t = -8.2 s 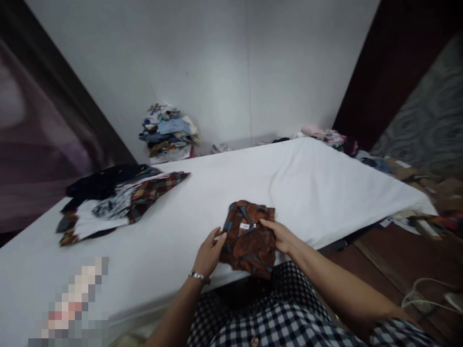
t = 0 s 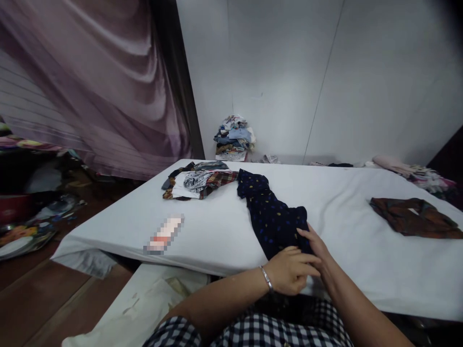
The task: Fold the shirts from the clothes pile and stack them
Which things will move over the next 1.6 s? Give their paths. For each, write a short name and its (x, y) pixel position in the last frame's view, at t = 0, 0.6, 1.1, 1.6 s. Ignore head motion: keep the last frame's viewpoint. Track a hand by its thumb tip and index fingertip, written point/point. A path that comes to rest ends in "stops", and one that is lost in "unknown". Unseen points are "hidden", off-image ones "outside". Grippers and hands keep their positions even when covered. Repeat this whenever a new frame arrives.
navy dotted shirt: (273, 214) (277, 200) (255, 206) (251, 207)
left hand: (304, 273)/(317, 273) (289, 231)/(282, 215) (237, 216)/(242, 211) (233, 214)/(236, 211)
right hand: (300, 227)/(297, 219) (303, 201)/(296, 188) (285, 217)/(286, 201) unknown

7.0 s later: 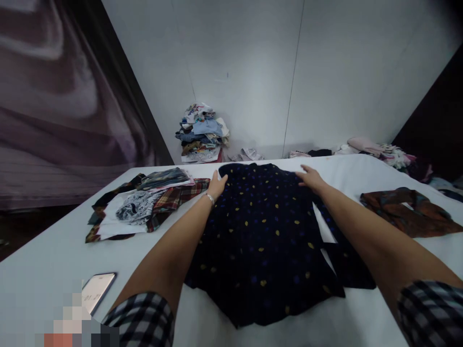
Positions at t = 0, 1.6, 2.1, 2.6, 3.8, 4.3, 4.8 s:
navy dotted shirt: (264, 236) (261, 229) (261, 234) (259, 232) (244, 226) (289, 237) (279, 244)
right hand: (294, 172)/(298, 165) (355, 238)/(361, 223) (362, 234)/(364, 221) (376, 239)/(373, 227) (296, 187)/(298, 184) (386, 223)/(387, 222) (317, 187)/(321, 182)

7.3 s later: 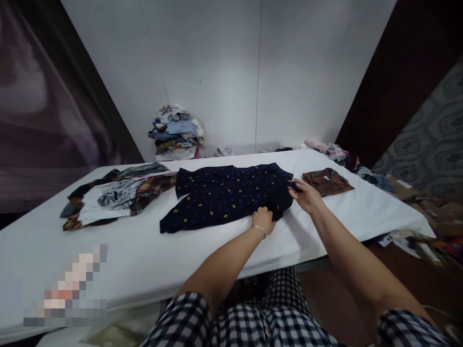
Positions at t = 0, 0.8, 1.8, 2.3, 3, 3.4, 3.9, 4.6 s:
navy dotted shirt: (230, 195) (238, 194) (231, 187) (232, 192) (234, 191) (234, 189) (241, 197) (237, 189)
left hand: (274, 221)/(273, 215) (203, 233)/(217, 224) (231, 186)/(240, 185) (260, 182)/(264, 186) (178, 231)/(182, 228) (175, 218)/(177, 217) (174, 251)/(179, 250) (189, 194)/(187, 194)
right hand: (295, 184)/(296, 179) (298, 222)/(291, 209) (290, 212)/(283, 198) (270, 220)/(266, 212) (318, 182)/(322, 181) (294, 216)/(286, 209) (326, 211)/(320, 207) (282, 173)/(279, 170)

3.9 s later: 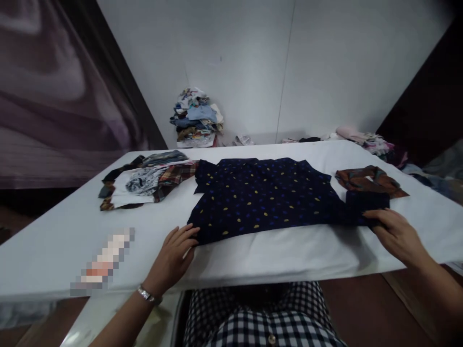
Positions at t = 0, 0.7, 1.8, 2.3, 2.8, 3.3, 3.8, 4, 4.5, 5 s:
navy dotted shirt: (264, 196) (257, 184) (258, 194) (257, 192) (246, 194) (248, 190) (245, 196) (248, 197) (250, 196) (256, 193)
left hand: (192, 247)/(197, 246) (207, 185)/(205, 185) (187, 223)/(187, 212) (203, 211)/(201, 210) (182, 212)/(178, 208) (230, 216)/(230, 206) (266, 206)/(268, 206) (240, 191)/(256, 193) (222, 195)/(230, 196) (219, 164)/(216, 163)
right hand: (372, 224)/(362, 217) (311, 169)/(307, 165) (320, 217)/(311, 217) (280, 217)/(278, 207) (297, 210)/(294, 203) (366, 205)/(368, 196) (371, 164)/(372, 154) (277, 213)/(268, 187) (310, 205)/(304, 193) (318, 194)/(312, 190)

